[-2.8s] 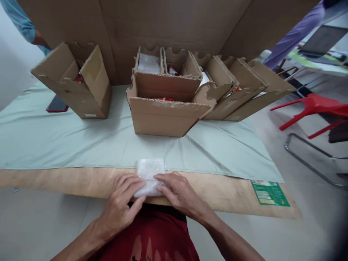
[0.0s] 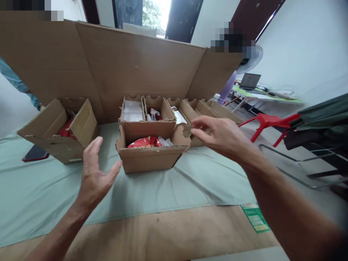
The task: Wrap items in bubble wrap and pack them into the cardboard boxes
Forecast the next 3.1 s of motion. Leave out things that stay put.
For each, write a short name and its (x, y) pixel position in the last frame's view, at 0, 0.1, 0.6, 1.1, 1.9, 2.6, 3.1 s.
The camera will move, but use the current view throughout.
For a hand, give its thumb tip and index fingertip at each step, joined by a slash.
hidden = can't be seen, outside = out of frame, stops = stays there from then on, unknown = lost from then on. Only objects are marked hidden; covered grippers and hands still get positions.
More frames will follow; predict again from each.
bubble-wrapped item: (165, 142) (165, 142) (169, 164) (170, 159) (125, 174) (101, 151) hidden
open cardboard box with red snack packets: (152, 150) (152, 150) (148, 176) (150, 168) (111, 167) (100, 148) (103, 132)
left hand: (121, 160)/(104, 136) (123, 160)/(105, 137) (117, 192)/(101, 165) (123, 188)/(103, 159) unknown
right hand: (188, 134)/(186, 130) (191, 147)/(190, 137) (175, 179)/(173, 159) (176, 175)/(177, 165) (135, 188)/(132, 166) (122, 179)/(126, 157) (130, 177)/(131, 158)

